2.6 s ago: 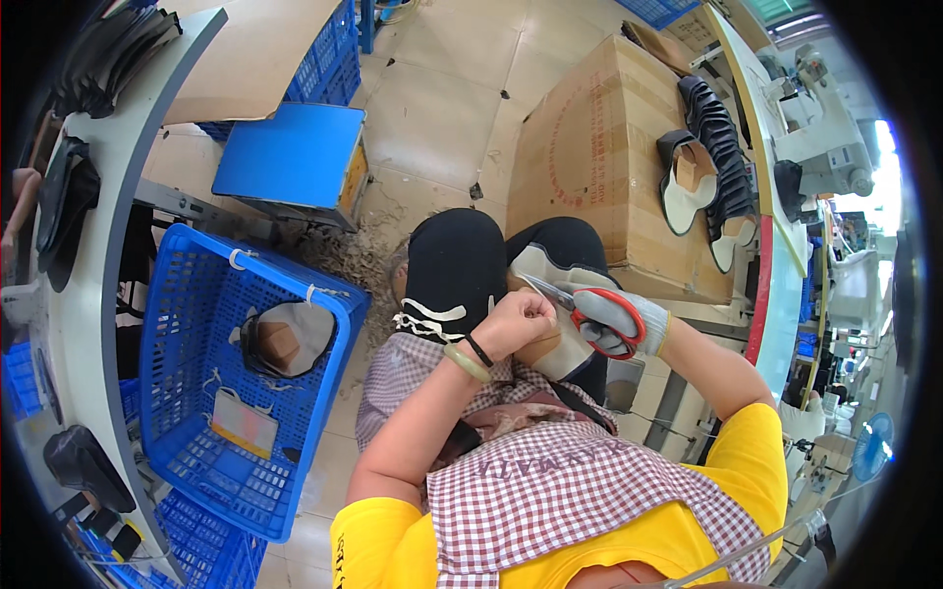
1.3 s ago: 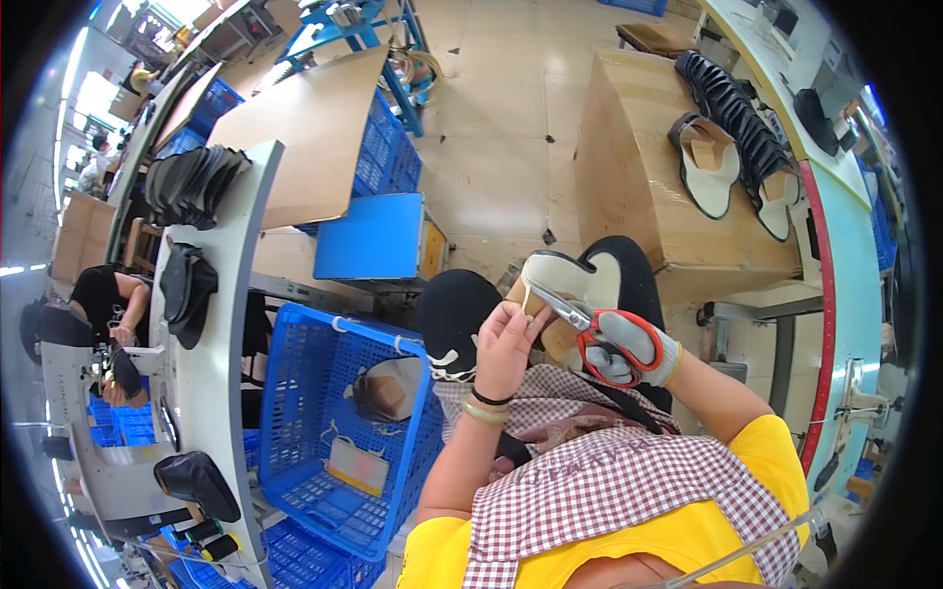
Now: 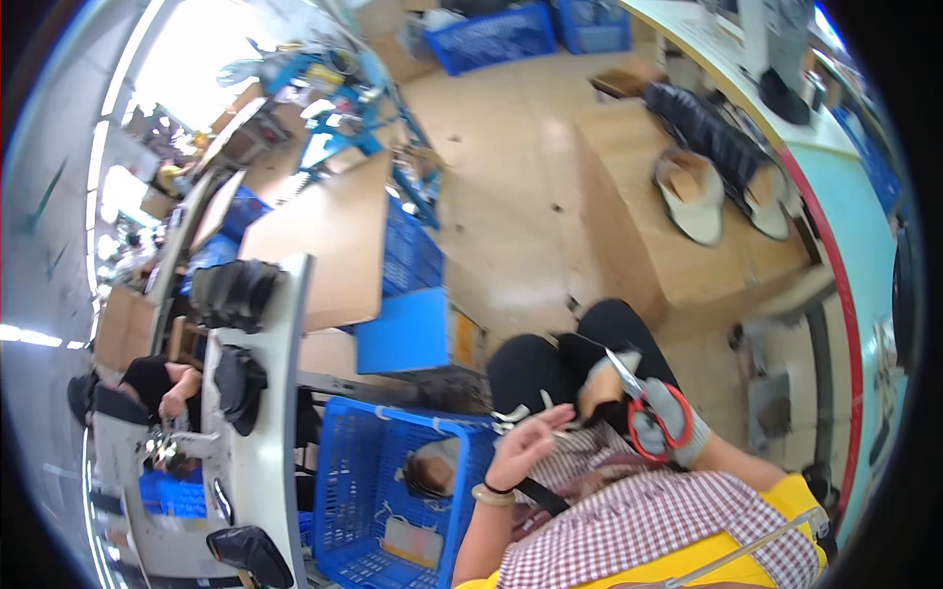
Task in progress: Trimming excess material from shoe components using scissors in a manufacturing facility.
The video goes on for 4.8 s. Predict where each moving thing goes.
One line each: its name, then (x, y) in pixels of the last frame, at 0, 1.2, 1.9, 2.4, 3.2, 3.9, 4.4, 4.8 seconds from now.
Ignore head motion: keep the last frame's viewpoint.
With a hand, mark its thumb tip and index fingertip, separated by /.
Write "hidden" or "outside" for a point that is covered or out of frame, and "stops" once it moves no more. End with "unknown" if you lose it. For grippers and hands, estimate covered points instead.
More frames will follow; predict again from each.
red-handled scissors: (645, 401) (616, 316) (747, 233) (753, 239) (654, 278) (521, 324) (616, 268) (600, 272)
cream-lined black shoe upper: (606, 383) (594, 390) (708, 198) (692, 198) stops
cream-lined black shoe upper: (433, 470) (433, 470) (435, 467) (436, 465) (452, 468) (463, 402) (572, 334) (596, 344)
left hand: (556, 440)/(552, 434) (567, 415)/(578, 378) (531, 314)/(527, 315) (437, 480)/(421, 480) (431, 476)/(424, 474) (431, 441)/(415, 424) (515, 365)/(542, 371) (602, 402)/(591, 391)
right hand: (652, 385)/(637, 405) (605, 362)/(580, 329) (733, 218)/(745, 215) (751, 221)/(758, 229) (641, 274)/(648, 249) (503, 346)/(499, 304) (609, 254)/(619, 231) (599, 269)/(605, 257)

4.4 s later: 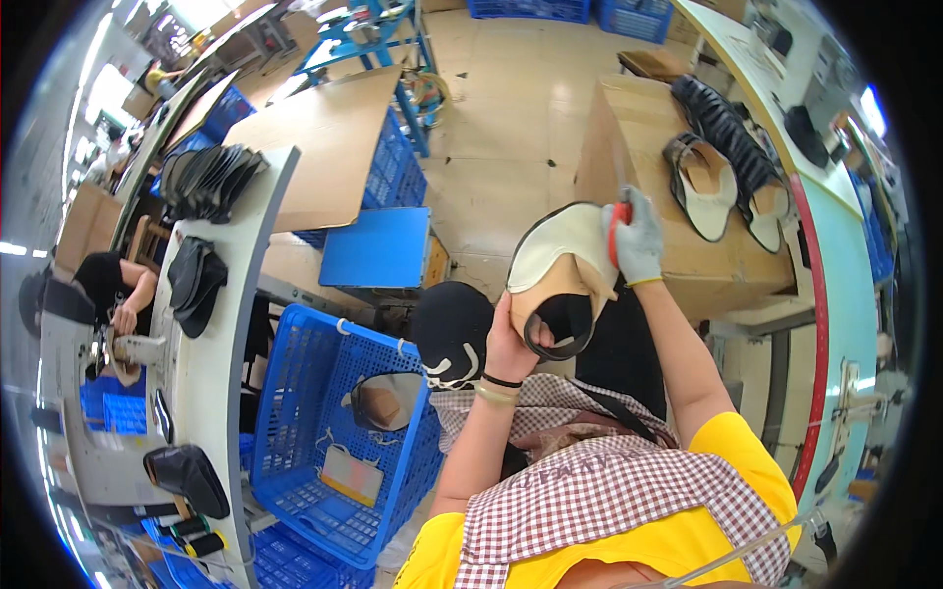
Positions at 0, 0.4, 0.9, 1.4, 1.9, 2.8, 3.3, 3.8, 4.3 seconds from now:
red-handled scissors: (617, 224) (596, 226) (641, 302) (644, 357) (627, 352) (617, 374) stops
cream-lined black shoe upper: (561, 277) (582, 293) (557, 288) (564, 282) (562, 286) (573, 290) (568, 299) (576, 310) (585, 311)
left hand: (498, 295)/(526, 305) (576, 354)/(567, 340) (557, 344)/(543, 343) (570, 329)/(574, 321) (564, 337)/(564, 334) (580, 346)/(583, 349) (589, 364)/(588, 366) (579, 393)/(577, 393) (565, 375)/(566, 377)
right hand: (614, 208)/(628, 191) (597, 222)/(604, 214) (636, 308)/(642, 278) (657, 360)/(624, 341) (643, 343)/(599, 347) (635, 360)/(601, 360) (632, 354)/(607, 347) (634, 361)/(611, 355) (631, 369)/(607, 358)

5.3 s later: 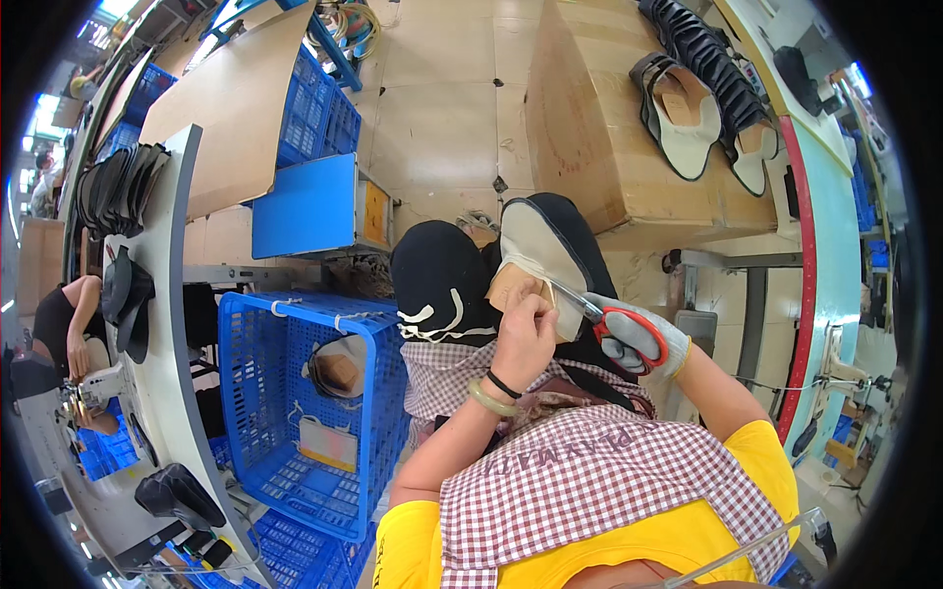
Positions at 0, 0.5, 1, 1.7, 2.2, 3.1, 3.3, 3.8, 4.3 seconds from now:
red-handled scissors: (607, 321) (608, 308) (604, 304) (587, 290) (589, 293) (611, 275) (611, 274) (616, 294) (594, 301)
cream-lined black shoe upper: (539, 268) (536, 264) (538, 267) (533, 264) (537, 268) (550, 251) stops
left hand: (552, 315)/(546, 315) (559, 313)/(554, 315) (571, 326)/(566, 325) (577, 336)/(573, 334) (533, 308)/(527, 312) (533, 261)/(534, 238) (545, 251)/(537, 239) (537, 245)/(535, 250) (536, 239)/(537, 246)
right hand: (610, 316)/(586, 301) (610, 307)/(587, 293) (606, 297)/(592, 297) (585, 294)/(583, 300) (588, 284)/(572, 279) (624, 260)/(600, 268) (623, 264)/(601, 264) (618, 296)/(598, 264) (602, 290)/(585, 304)

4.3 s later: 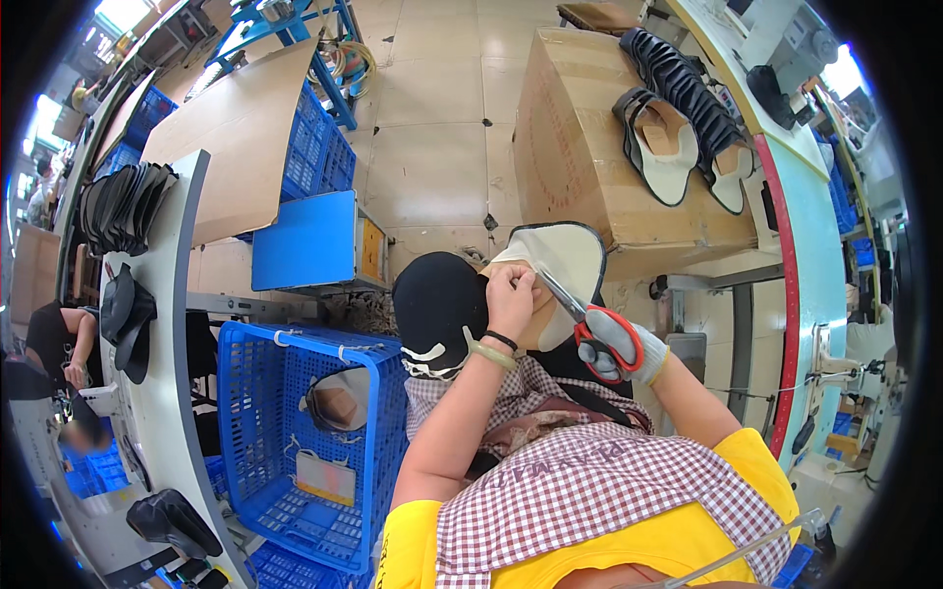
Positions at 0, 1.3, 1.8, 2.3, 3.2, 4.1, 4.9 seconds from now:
red-handled scissors: (588, 324) (593, 351) (588, 345) (591, 334) (590, 342) (576, 319) (554, 315)
cream-lined black shoe upper: (548, 280) (557, 305) (552, 310) (554, 306) (558, 310) (553, 308) (545, 304)
left hand: (531, 271)/(531, 277) (550, 313)/(544, 312) (539, 298)/(534, 300) (541, 299)/(538, 302) (543, 316)/(540, 316) (539, 331)/(537, 333) (502, 276)/(488, 279)
right hand: (595, 312)/(579, 328) (590, 356)/(581, 332) (587, 351)/(572, 327) (587, 337)/(574, 318) (589, 348)/(576, 328) (579, 314)/(575, 332) (556, 308)/(543, 311)

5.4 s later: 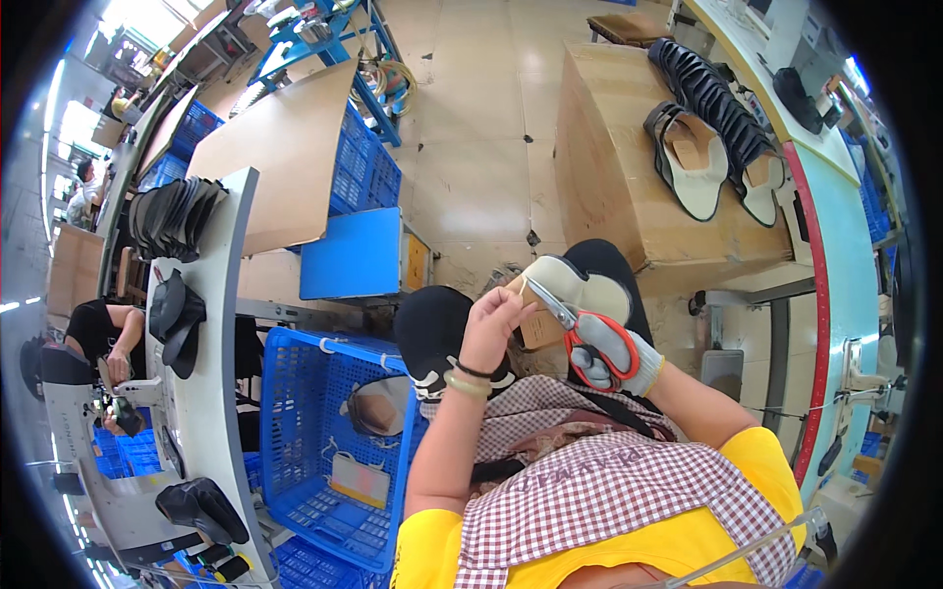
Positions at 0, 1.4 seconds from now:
red-handled scissors: (581, 327) (631, 376)
cream-lined black shoe upper: (564, 300) (590, 337)
left hand: (518, 300)/(519, 306) (594, 406)/(590, 406)
right hand: (586, 318)/(569, 329) (646, 365)/(620, 384)

